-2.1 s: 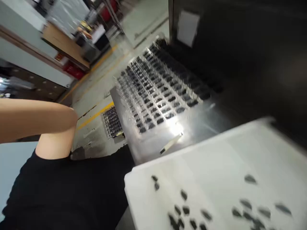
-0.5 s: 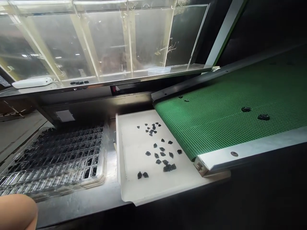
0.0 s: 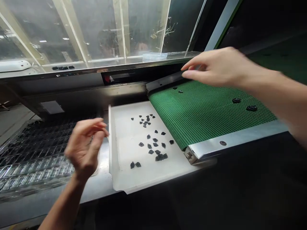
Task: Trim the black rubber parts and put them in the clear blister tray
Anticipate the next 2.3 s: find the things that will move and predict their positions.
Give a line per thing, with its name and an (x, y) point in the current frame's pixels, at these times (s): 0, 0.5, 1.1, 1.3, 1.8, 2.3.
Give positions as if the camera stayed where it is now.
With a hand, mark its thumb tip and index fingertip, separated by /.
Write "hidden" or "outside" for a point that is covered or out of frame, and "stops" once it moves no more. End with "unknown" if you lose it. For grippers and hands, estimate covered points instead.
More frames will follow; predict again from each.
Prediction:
left hand: (110, 132)/(109, 124) (144, 141)/(144, 142) (142, 146)/(143, 145) (142, 147)/(143, 146) (146, 139)/(147, 137) (127, 112)/(137, 124)
right hand: (178, 78)/(180, 73) (177, 92)/(178, 92) (176, 89)/(172, 83) (174, 90)/(170, 89) (175, 91)/(172, 93) (132, 126)/(130, 131)

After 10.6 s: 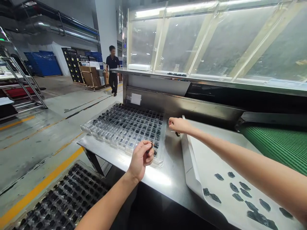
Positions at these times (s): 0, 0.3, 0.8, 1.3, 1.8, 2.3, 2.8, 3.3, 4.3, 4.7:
craft knife with cream handle: (177, 131) (198, 112) (235, 130) (236, 140) (242, 144) (244, 147) (241, 141) (246, 143) (237, 149) (237, 150)
black rubber part: (152, 145) (171, 138) (220, 140) (222, 140) (225, 142) (228, 144) (227, 140) (220, 136) stops
left hand: (153, 144)/(151, 145) (174, 138)/(169, 138) (229, 136)/(217, 136) (229, 140)/(225, 141) (230, 142)/(228, 141) (229, 142)/(236, 140) (228, 140)/(234, 140) (221, 133)/(224, 134) (221, 135)/(226, 135) (222, 135)/(227, 136)
right hand: (170, 126)/(170, 125) (192, 113)/(194, 95) (234, 134)/(224, 129) (238, 140)/(231, 145) (233, 142)/(229, 142) (234, 139)/(231, 147) (239, 138)/(234, 151) (248, 140)/(234, 132) (231, 146)/(226, 136) (231, 147)/(226, 136)

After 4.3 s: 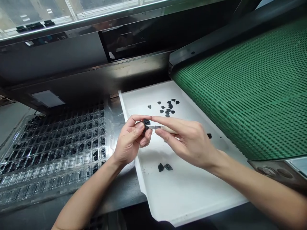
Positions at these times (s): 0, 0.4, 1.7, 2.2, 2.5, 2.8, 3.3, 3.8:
craft knife with cream handle: (164, 130) (164, 130) (165, 128) (167, 133) (162, 144) (167, 138) (175, 129) (178, 130)
black rubber part: (146, 124) (146, 125) (153, 132) (147, 126) (147, 127) (149, 132) (154, 127) (155, 131)
left hand: (144, 122)/(149, 118) (145, 123)/(150, 119) (155, 132)/(160, 128) (145, 125)/(147, 121) (145, 125)/(146, 122) (146, 127)/(147, 124) (156, 132)/(156, 120) (154, 131)/(158, 122)
right hand: (158, 130)/(151, 117) (159, 130)/(151, 117) (155, 132)/(158, 128) (158, 131)/(156, 127) (157, 138)/(150, 136) (155, 136)/(154, 134) (157, 129)/(163, 131) (160, 130)/(164, 138)

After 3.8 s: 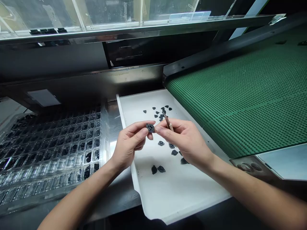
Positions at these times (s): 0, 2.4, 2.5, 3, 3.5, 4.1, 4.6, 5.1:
craft knife with cream handle: (170, 128) (164, 124) (162, 123) (164, 131) (163, 131) (164, 132) (164, 132) (168, 128)
black rubber part: (150, 128) (150, 128) (150, 129) (148, 127) (148, 127) (148, 129) (148, 129) (140, 127)
left hand: (149, 128)/(153, 121) (152, 132)/(155, 125) (151, 129)/(153, 122) (146, 126)/(148, 123) (146, 126)/(148, 123) (146, 126)/(148, 126) (147, 126)/(148, 126) (139, 124)/(143, 124)
right hand: (155, 126)/(158, 136) (151, 129)/(155, 127) (152, 126)/(154, 124) (156, 131)/(151, 118) (156, 132)/(151, 118) (156, 132)/(151, 120) (156, 134)/(152, 121) (160, 128)/(157, 112)

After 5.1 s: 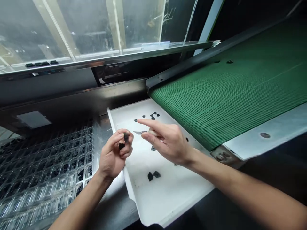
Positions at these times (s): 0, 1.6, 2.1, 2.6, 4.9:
craft knife with cream handle: (150, 134) hidden hidden (144, 154) (216, 163)
black rubber part: (121, 146) hidden (67, 172) (70, 175) hidden
left hand: (125, 134)/(129, 134) (56, 178)/(62, 175) (72, 173)/(76, 169) (72, 173)/(76, 170) unknown

